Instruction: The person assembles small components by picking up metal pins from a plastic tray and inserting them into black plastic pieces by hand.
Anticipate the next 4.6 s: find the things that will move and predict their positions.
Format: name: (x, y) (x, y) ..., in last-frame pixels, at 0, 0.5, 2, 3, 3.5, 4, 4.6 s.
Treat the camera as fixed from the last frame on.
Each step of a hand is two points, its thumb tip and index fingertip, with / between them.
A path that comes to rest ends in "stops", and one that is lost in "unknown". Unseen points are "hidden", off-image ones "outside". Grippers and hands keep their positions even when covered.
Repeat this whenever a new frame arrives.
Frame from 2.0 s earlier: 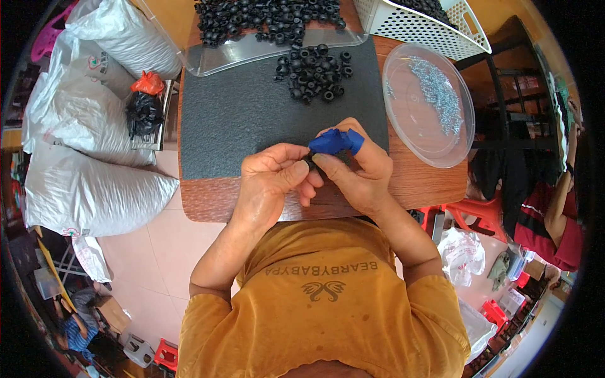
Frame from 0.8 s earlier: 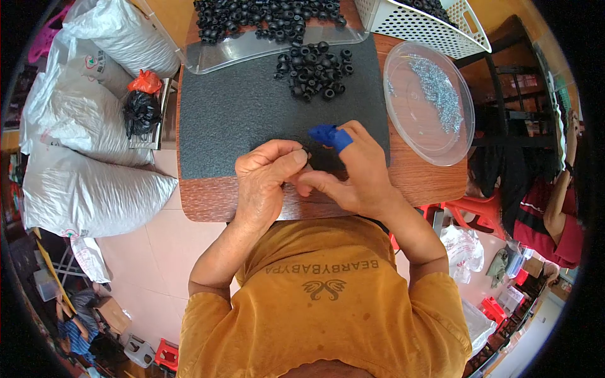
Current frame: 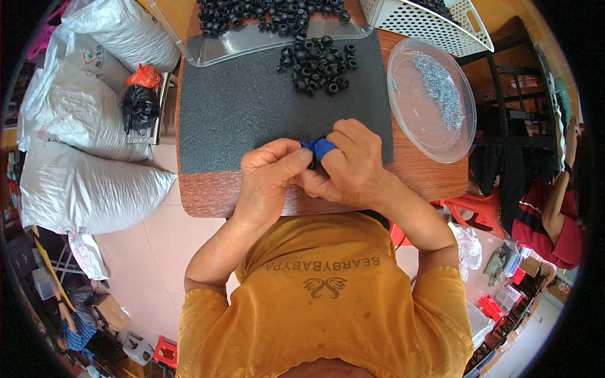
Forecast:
left hand: (303, 151)/(309, 154) (302, 161)/(312, 174) (261, 69)/(268, 57) (275, 67)/(272, 60) (282, 61)/(272, 57) (271, 58)/(275, 46) (273, 53)/(281, 43)
right hand: (313, 166)/(334, 165) (313, 173)/(332, 172) (406, 62)/(422, 65) (346, 146)/(355, 144) (339, 151)/(359, 157) (342, 147)/(357, 153) unknown

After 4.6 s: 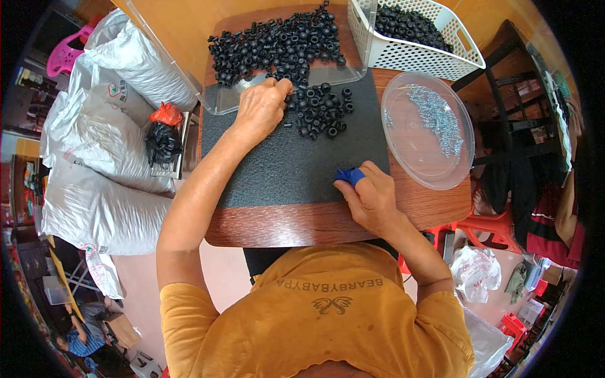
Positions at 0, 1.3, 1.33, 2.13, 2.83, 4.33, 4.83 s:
round black plastic shell: hidden (288, 183) (287, 183) (287, 189) (275, 186) (276, 186) (284, 184)
left hand: (280, 101)/(286, 91) (290, 187)/(285, 175) (290, 189)/(285, 175) (284, 190)/(283, 179) (279, 189)/(273, 177) (276, 188)/(276, 177) (283, 187)/(285, 177)

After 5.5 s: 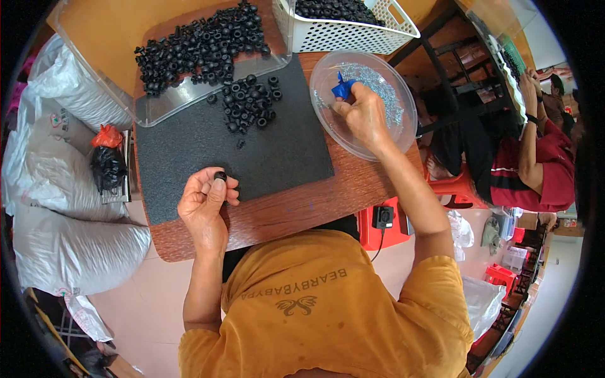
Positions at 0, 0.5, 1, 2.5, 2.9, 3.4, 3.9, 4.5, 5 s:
round black plastic shell: (220, 177) (220, 178) (231, 179) (230, 188) (235, 194) (220, 188) (216, 181) (218, 182) (228, 184)
small black plastic insert: (240, 144) (240, 144) (240, 144) (240, 144) (240, 144) (233, 161) (225, 180) (229, 191) (240, 182)
left hand: (219, 177)/(219, 171) (220, 179)/(219, 171) (229, 179)/(230, 171) (231, 192)/(232, 179) (236, 196)/(239, 186) (219, 191)/(222, 182) (214, 182)/(218, 175) (219, 185)/(219, 175) (223, 188)/(228, 177)
right hand: (337, 105)/(347, 101) (329, 105)/(340, 101) (324, 117)/(333, 112) (238, 180)/(245, 177) (243, 185)/(249, 185) (248, 156)/(245, 152) (235, 183)/(239, 170) (238, 195)/(235, 182) (249, 186)/(250, 172)

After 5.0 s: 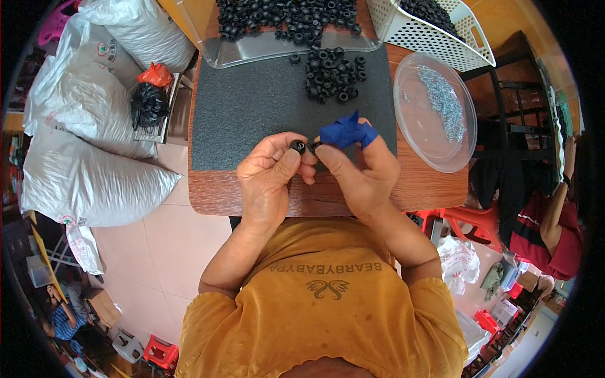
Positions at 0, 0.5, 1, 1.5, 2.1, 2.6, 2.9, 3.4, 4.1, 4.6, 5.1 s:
round black plastic shell: (298, 146) (301, 149) (304, 151) (308, 154) (309, 155) (314, 166) (310, 157) (313, 163) (315, 171) (319, 177) (316, 168)
left hand: (293, 148)/(299, 139) (301, 153)/(305, 140) (302, 153)/(309, 142) (306, 156)/(312, 145) (306, 155)/(311, 148) (308, 161)/(315, 158) (302, 156)/(308, 154) (306, 158)/(309, 154) (307, 164)/(314, 181) (312, 169)/(314, 192) (314, 162)/(316, 179)
right hand: (322, 154)/(329, 140) (323, 147)/(326, 134) (324, 150)/(327, 138) (323, 153)/(327, 142) (324, 154)/(324, 143) (325, 165)/(322, 152) (319, 171)/(328, 142) (314, 170)/(330, 167) (315, 177)/(337, 173) (321, 181)/(341, 182) (316, 182)/(339, 176)

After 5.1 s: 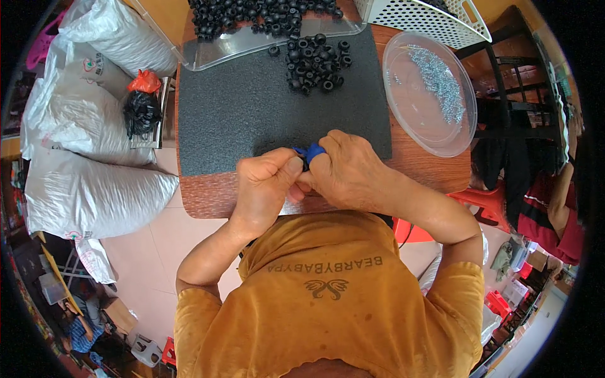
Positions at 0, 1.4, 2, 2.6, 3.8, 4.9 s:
round black plastic shell: (304, 164) (302, 150) (302, 149) (298, 156) (307, 154) (305, 148)
left hand: (302, 159)/(305, 176) (291, 142)/(299, 146) (290, 142)/(300, 146) (291, 151)/(302, 161) (299, 148)/(303, 153) (297, 150)/(298, 146)
right hand: (307, 179)/(330, 171) (300, 170)/(322, 154) (297, 164)/(317, 154) (302, 171)/(319, 164) (303, 169)/(325, 162) (308, 139)/(321, 142)

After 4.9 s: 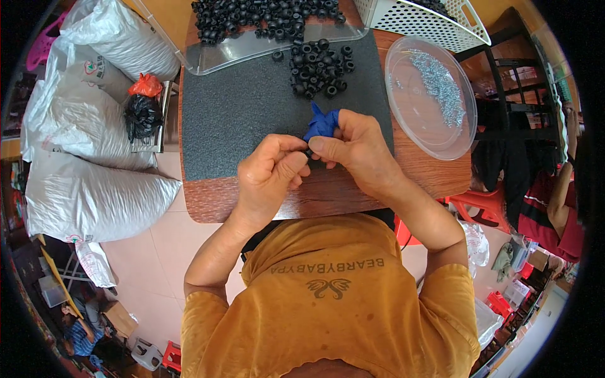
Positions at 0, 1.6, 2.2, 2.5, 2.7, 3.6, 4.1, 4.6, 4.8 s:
round black plastic shell: (309, 152) (302, 158) (309, 158) (311, 164) (311, 166) (307, 161) (307, 166) (306, 173) (307, 174)
left hand: (302, 154)/(302, 149) (298, 159)/(303, 150) (302, 156)/(308, 151) (306, 160)/(311, 158) (306, 161)/(308, 160) (300, 156)/(302, 153) (296, 158)/(298, 158) (298, 170)/(307, 175) (300, 169)/(308, 180)
right hand: (313, 143)/(325, 145) (313, 154)/(316, 148) (316, 155)/(318, 147) (317, 161)/(322, 155) (317, 164)/(323, 157) (300, 173)/(319, 166) (301, 175)/(321, 168) (306, 178)/(328, 174) (307, 180)/(329, 177)

